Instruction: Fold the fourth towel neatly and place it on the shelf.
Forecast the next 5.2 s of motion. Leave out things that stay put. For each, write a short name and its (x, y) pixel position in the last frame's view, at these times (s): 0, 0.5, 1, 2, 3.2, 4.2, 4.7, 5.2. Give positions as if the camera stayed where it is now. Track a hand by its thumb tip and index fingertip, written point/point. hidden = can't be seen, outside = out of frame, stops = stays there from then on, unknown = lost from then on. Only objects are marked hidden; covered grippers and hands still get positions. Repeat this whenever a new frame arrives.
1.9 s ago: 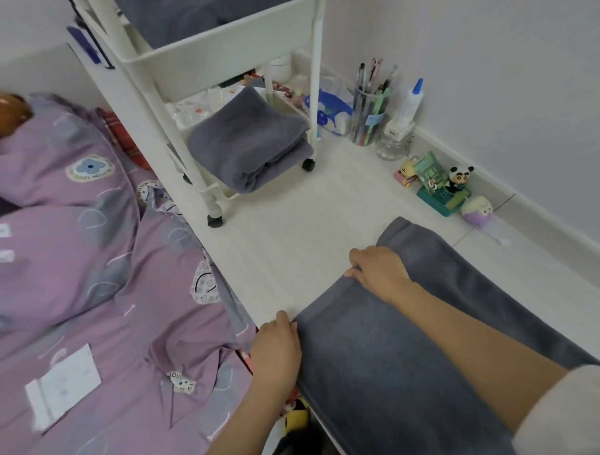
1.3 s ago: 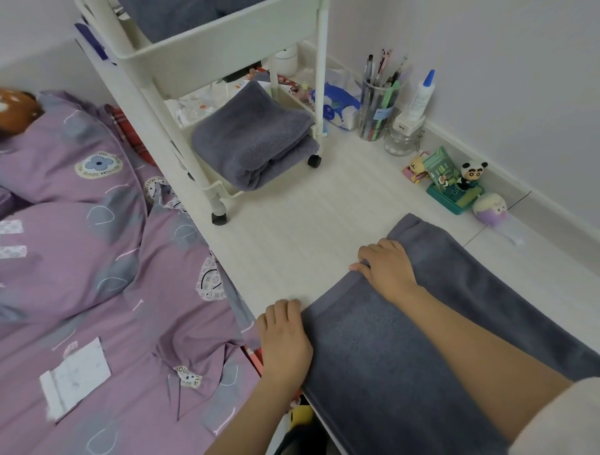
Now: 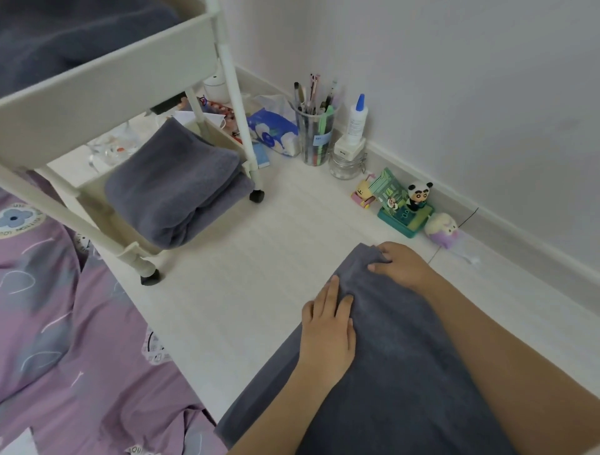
dark gray towel: (398, 394) (397, 383) (389, 390) outside outside outside outside outside
left hand: (353, 318)/(353, 304) (329, 286)/(334, 279) (358, 308)/(350, 282) (454, 425)/(437, 373) (461, 425)/(457, 385) outside/(539, 454) outside/(528, 444) outside
right hand: (369, 263)/(369, 257) (360, 245)/(362, 246) (366, 252)/(368, 242) outside outside outside outside outside

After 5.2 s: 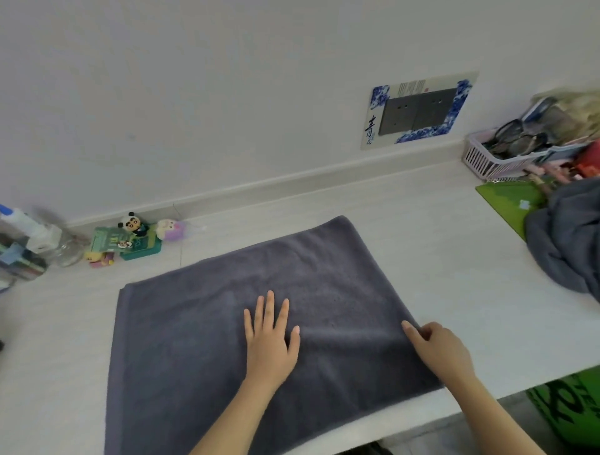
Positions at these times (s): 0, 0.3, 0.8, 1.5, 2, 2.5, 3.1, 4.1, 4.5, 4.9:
dark gray towel: (258, 338) (257, 340) (257, 340) (263, 330) (270, 323) (268, 330) (278, 310) (309, 314) (311, 307) (316, 307)
left hand: (298, 321)/(284, 298) (301, 356)/(288, 327) (305, 373)/(293, 343) (293, 304)/(277, 278) (290, 305)/(275, 283) (202, 312)/(185, 294) (214, 359)/(210, 331) (262, 433)/(258, 417) (262, 441)/(263, 423) (253, 398)/(252, 390)
right hand: (406, 320)/(420, 341) (411, 327)/(423, 338) (400, 343)/(407, 313) (316, 302)/(312, 277) (312, 264)/(311, 241) (308, 265)/(310, 244) (309, 310)/(314, 279) (294, 427)/(293, 401) (288, 416)/(290, 399) (310, 403)/(312, 404)

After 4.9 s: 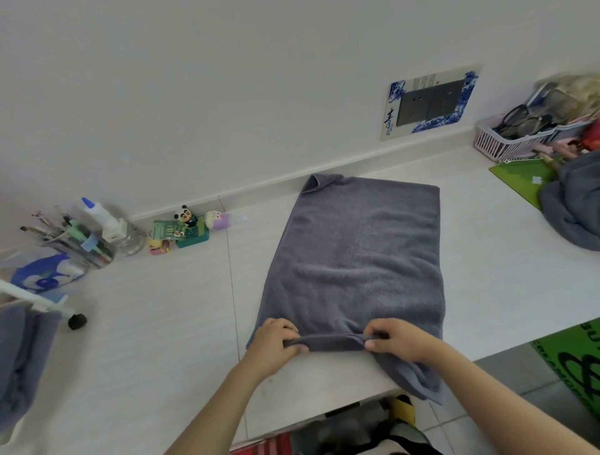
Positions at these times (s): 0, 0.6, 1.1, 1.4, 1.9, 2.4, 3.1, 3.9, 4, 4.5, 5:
dark gray towel: (358, 267) (372, 289) (371, 279) (370, 279) (374, 278) (377, 278) (377, 283) (363, 288) (362, 285) (359, 278) (358, 278)
left hand: (309, 348)/(306, 343) (328, 290)/(316, 294) (305, 278)/(300, 285) (308, 271)/(302, 277) (349, 310)/(340, 287) (358, 349)/(353, 331) (350, 332)/(347, 336) (323, 258)/(312, 266) (318, 256)/(309, 263) (342, 268)/(334, 252) (298, 262)/(282, 253)
right hand: (361, 345)/(363, 346) (403, 288)/(409, 294) (407, 264)/(416, 268) (407, 262)/(414, 265) (401, 296)/(401, 282) (411, 331)/(407, 327) (412, 330)/(413, 335) (375, 255)/(378, 244) (373, 248)/(378, 241) (359, 253)/(358, 246) (376, 235)/(376, 222)

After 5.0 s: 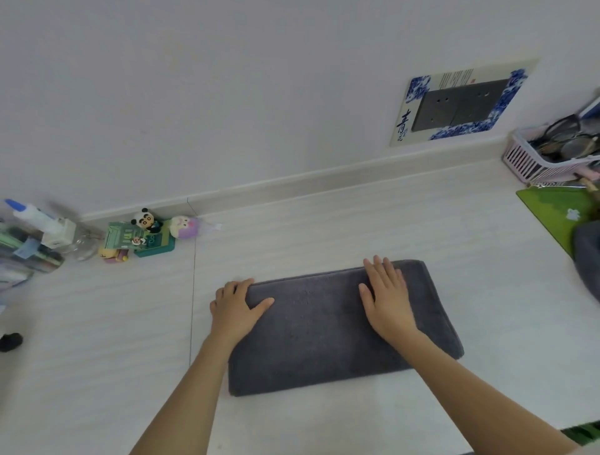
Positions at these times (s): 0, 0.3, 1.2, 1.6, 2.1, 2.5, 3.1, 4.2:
dark gray towel: (337, 326) (333, 335) (400, 332) (416, 310) (421, 310) (413, 309) (345, 339) outside
left hand: (270, 295)/(254, 279) (263, 307)/(244, 305) (391, 270)/(358, 259) (438, 279)/(410, 264) (394, 290)/(382, 272) (397, 295)/(380, 269) (320, 323)/(297, 324) outside
right hand: (364, 279)/(369, 257) (328, 297)/(325, 277) (428, 294)/(408, 302) (473, 285)/(427, 299) (429, 308)/(423, 296) (428, 305)/(433, 284) (353, 313)/(353, 310) outside

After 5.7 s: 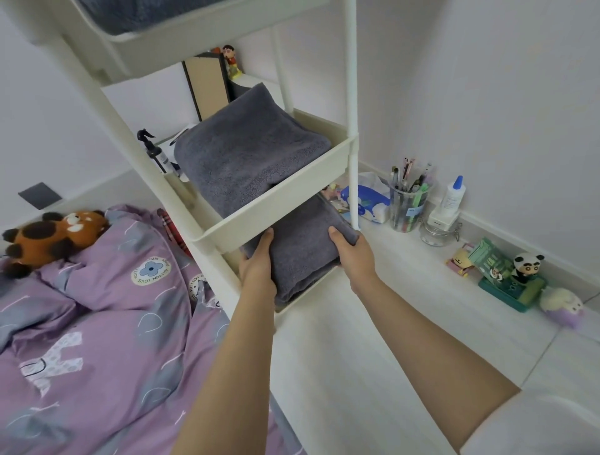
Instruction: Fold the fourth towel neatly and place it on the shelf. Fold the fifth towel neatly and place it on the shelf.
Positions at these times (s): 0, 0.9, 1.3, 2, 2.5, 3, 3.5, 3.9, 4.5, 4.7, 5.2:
dark gray towel: (300, 246) (300, 235) (292, 236) stops
left hand: (273, 223)/(257, 238) (289, 242)/(251, 244) (446, 306)/(439, 292) unknown
right hand: (330, 226)/(339, 229) (347, 237)/(367, 239) (528, 342)/(527, 339) unknown

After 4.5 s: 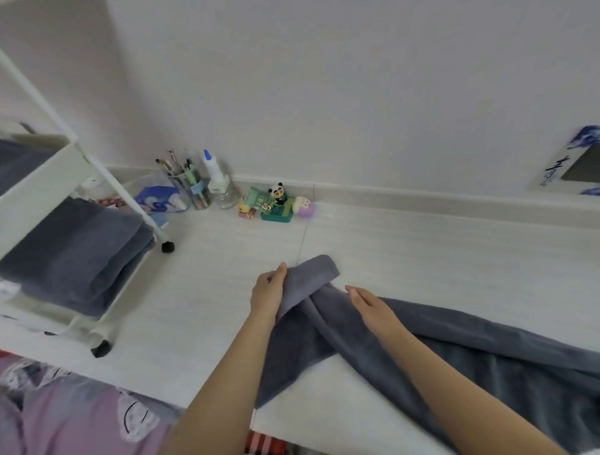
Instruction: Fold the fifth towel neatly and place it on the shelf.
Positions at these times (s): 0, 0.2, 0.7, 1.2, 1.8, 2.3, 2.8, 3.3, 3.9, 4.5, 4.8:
dark gray towel: (441, 356) (444, 361) (448, 366) (416, 236) (387, 303) (379, 310) (326, 320) (307, 316) (314, 316) (358, 326) (367, 337)
left hand: (283, 262)/(283, 275) (313, 279)/(298, 265) (316, 282)/(312, 290) (289, 154)/(296, 156) (258, 281)/(257, 298) (284, 310)/(270, 292) (226, 313)/(217, 292) (223, 261)/(223, 251) (258, 254)/(247, 231) (323, 302)/(321, 274) (349, 315)/(338, 296)
right hand: (350, 289)/(344, 286) (348, 306)/(349, 306) (362, 300)/(362, 309) (410, 176)/(408, 184) (327, 310)/(332, 325) (314, 308)/(313, 292) (255, 309)/(256, 284) (233, 283)/(242, 272) (285, 288)/(302, 271) (391, 337)/(415, 326) (452, 384)/(448, 394)

